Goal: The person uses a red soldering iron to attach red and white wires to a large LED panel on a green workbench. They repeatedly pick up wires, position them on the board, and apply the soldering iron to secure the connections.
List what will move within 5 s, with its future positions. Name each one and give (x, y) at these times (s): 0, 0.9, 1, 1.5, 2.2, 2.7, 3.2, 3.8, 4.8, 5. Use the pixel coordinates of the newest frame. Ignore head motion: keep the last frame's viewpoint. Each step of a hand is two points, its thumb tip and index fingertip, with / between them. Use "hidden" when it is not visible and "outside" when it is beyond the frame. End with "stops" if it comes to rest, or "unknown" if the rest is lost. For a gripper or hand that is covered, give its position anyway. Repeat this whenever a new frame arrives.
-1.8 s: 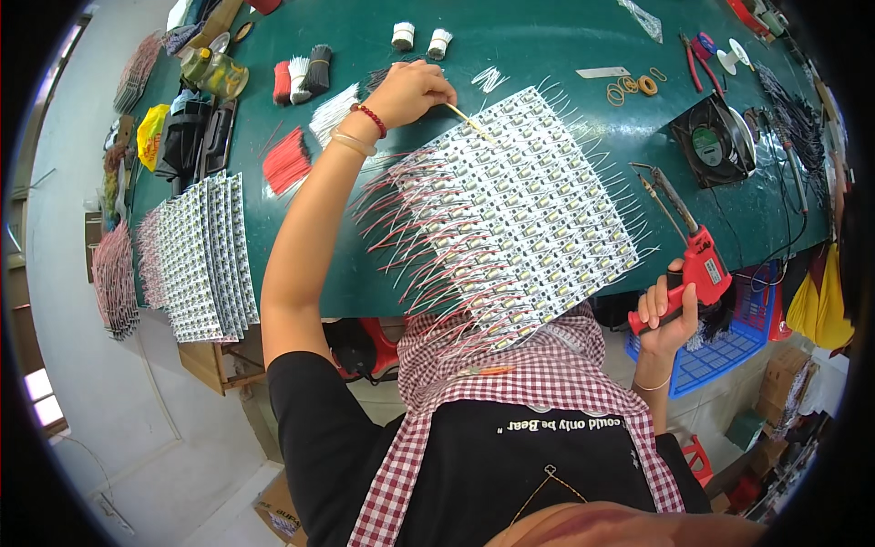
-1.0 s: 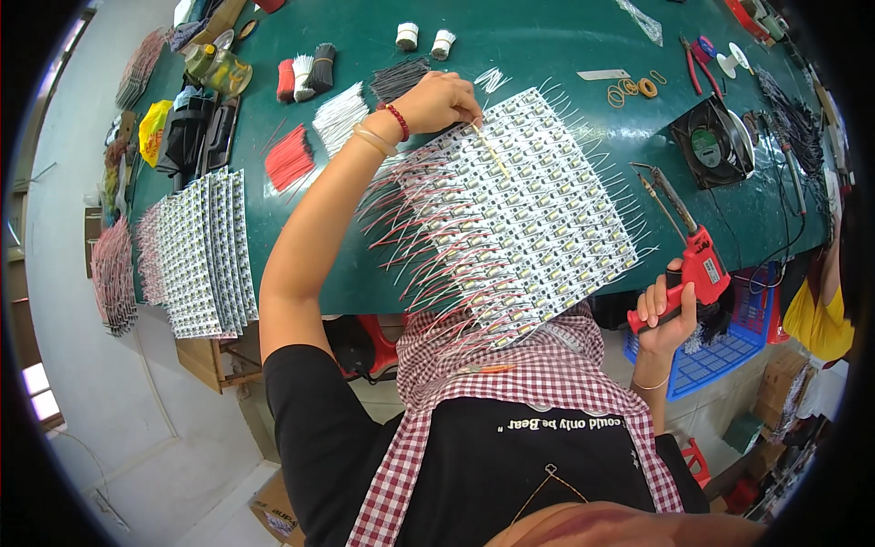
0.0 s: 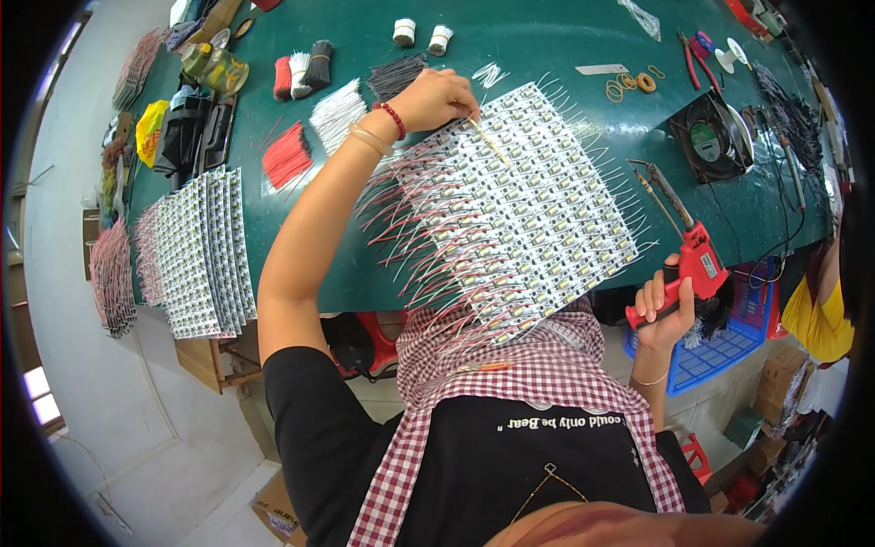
thin wooden stick: (470, 119) (439, 148) (433, 133) (466, 136) (468, 139) (472, 140) (522, 162) (519, 161) (475, 157) (482, 159)
left hand: (466, 114)/(471, 119) (429, 136)/(438, 142) (422, 120)/(431, 124) (455, 125)/(464, 127) (465, 134)/(470, 135) (467, 131)/(473, 134) (520, 181)/(503, 177) (508, 174)/(498, 171) (454, 144)/(473, 148) (464, 147)/(483, 152)

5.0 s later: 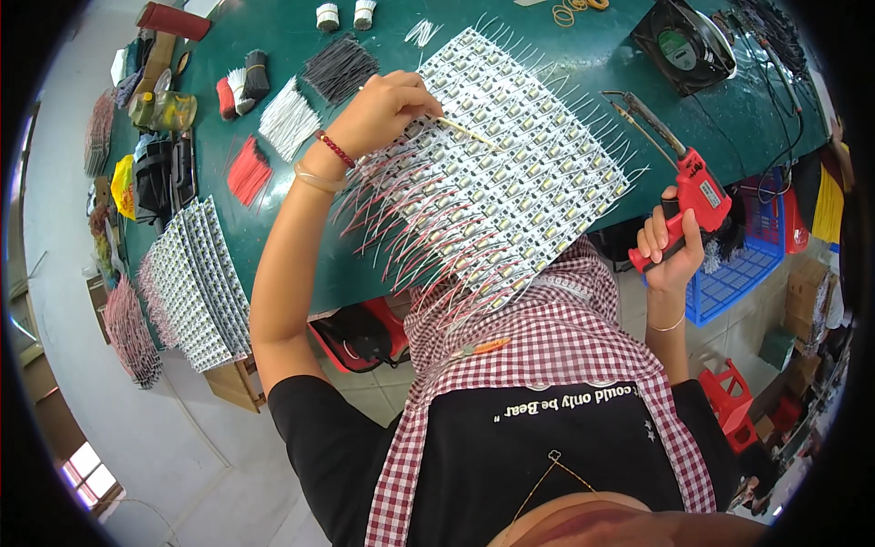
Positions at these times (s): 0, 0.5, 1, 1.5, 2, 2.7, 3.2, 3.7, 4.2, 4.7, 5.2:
thin wooden stick: (437, 118) (443, 115) (454, 121) (464, 128) (476, 137) (462, 164) (482, 141) (490, 159) (510, 173) (512, 174) (522, 178)
left hand: (414, 110)/(436, 110) (427, 107)/(445, 109) (440, 112)/(455, 115) (453, 119)/(466, 122) (461, 128)/(479, 135) (442, 149)/(458, 159) (465, 133)/(474, 137) (469, 146)/(483, 148) (491, 162)/(503, 164) (497, 166)/(506, 168) (506, 168)/(515, 169)

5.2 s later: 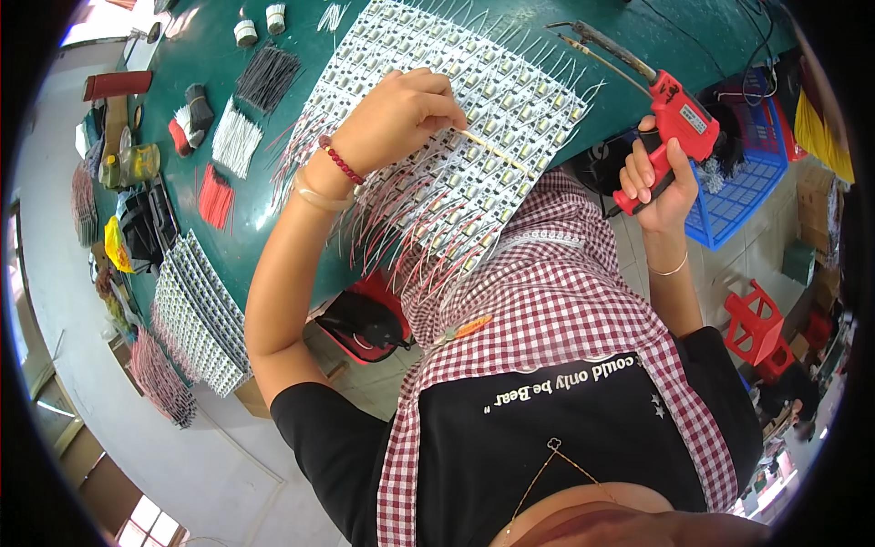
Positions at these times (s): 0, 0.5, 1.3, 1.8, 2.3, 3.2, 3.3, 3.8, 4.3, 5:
red soldering gun: (680, 119) (680, 121) (680, 114) (634, 100) (614, 94) (675, 103) (659, 88) (619, 53) (564, 50) (576, 58)
thin wooden stick: (461, 130) (471, 143) (460, 159) (460, 163) (443, 189) outside outside stops
white LED panel with wires: (435, 124) (435, 124) (435, 124) (435, 124) (433, 128) (436, 132) (436, 124) (433, 143) (421, 146) (420, 141)
left hand: (447, 123)/(456, 122) (455, 134)/(466, 136) (435, 147)/(459, 154) (430, 150)/(456, 157) (412, 187)/(437, 190) outside (469, 60)/(428, 11) (391, 136)/(345, 107) (474, 187)/(443, 134) (297, 68)/(291, 68)
right hand: (678, 139)/(643, 123) (679, 140)/(644, 124) (677, 135)/(642, 121) (634, 118)/(597, 111) (616, 115)/(582, 106) (675, 119)/(640, 104) (663, 107)/(627, 94) (629, 72)/(588, 65) (576, 67)/(538, 69) (582, 76)/(550, 76)

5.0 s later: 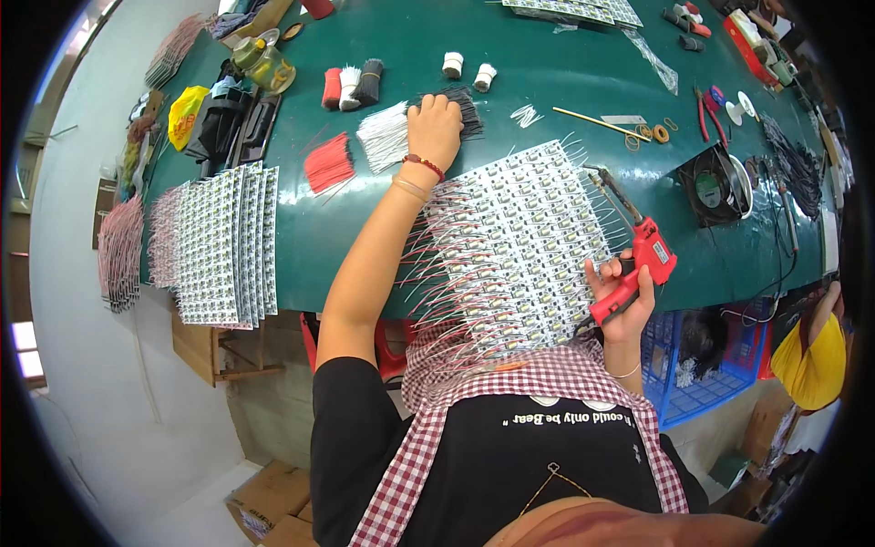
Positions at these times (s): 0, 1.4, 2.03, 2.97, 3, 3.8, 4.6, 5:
red soldering gun: (649, 252) (644, 175) (589, 177) (580, 197) (580, 197) (580, 209) stops
small bunch of black wires: (448, 109) (530, 190) (548, 221) (544, 228) (543, 228) (481, 172) stops
left hand: (459, 123)/(456, 120) (524, 193)/(531, 194) (544, 222)/(546, 226) (536, 231)/(536, 229) (535, 231)/(535, 229) (459, 180)/(477, 174) stops
right hand: (647, 265)/(627, 255) (627, 194)/(611, 185) (566, 204)/(563, 203) (550, 233)/(562, 217) (550, 232)/(561, 216) (559, 232)/(561, 237) stops

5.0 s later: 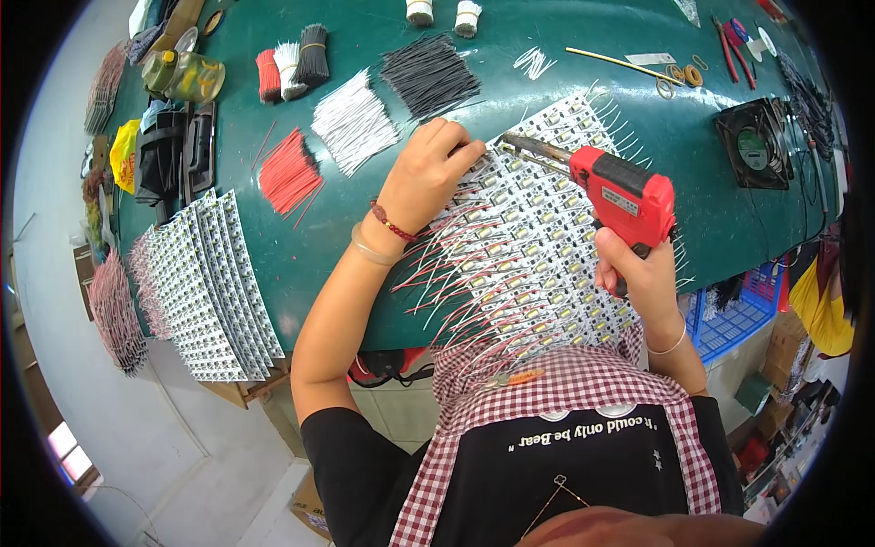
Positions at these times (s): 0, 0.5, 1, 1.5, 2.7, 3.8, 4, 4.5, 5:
red soldering gun: (621, 194) (630, 197) (651, 204) (633, 215) (651, 234) (662, 223) (665, 221) (671, 220) (673, 218)
small bunch of black wires: (483, 142) (484, 143) (476, 143) (487, 158) (500, 175) (491, 148) (488, 148) (468, 144) (490, 146)
left hand: (458, 160)/(479, 148) (459, 161)/(482, 148) (457, 156)/(477, 141) (476, 181)/(492, 168) (491, 198)/(509, 183) (480, 152)/(484, 145) (478, 151)/(484, 143) (455, 142)/(463, 136) (478, 148)/(482, 140)
right hand: (597, 231)/(597, 233) (602, 234)/(600, 222) (624, 243)/(616, 226) (610, 251)/(607, 244) (624, 270)/(619, 263) (636, 256)/(630, 243) (637, 255)/(631, 242) (645, 252)/(637, 240) (649, 249)/(637, 237)

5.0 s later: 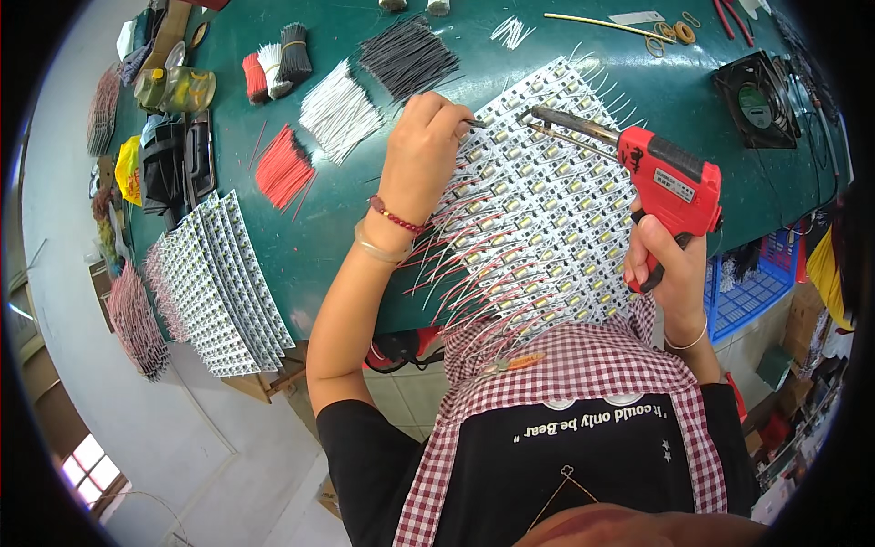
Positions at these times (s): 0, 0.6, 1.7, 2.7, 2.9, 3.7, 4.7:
red soldering gun: (670, 182) (675, 180) (623, 162) (601, 174) (612, 172) (638, 187) (620, 207)
small bunch of black wires: (473, 122) (471, 121) (447, 145) (451, 145) (451, 144) (465, 161) (465, 160)
left hand: (462, 125)/(464, 116) (463, 123)/(466, 116) (444, 167)/(454, 149) (439, 162)/(453, 149) (439, 163)/(454, 147) (454, 181)/(467, 164) (452, 186)/(472, 163)
right hand: (645, 216)/(633, 204) (649, 217)/(638, 205) (604, 203)/(595, 192) (578, 218)/(582, 209) (586, 216)/(591, 216) (615, 231)/(608, 218) (596, 248)/(594, 238)

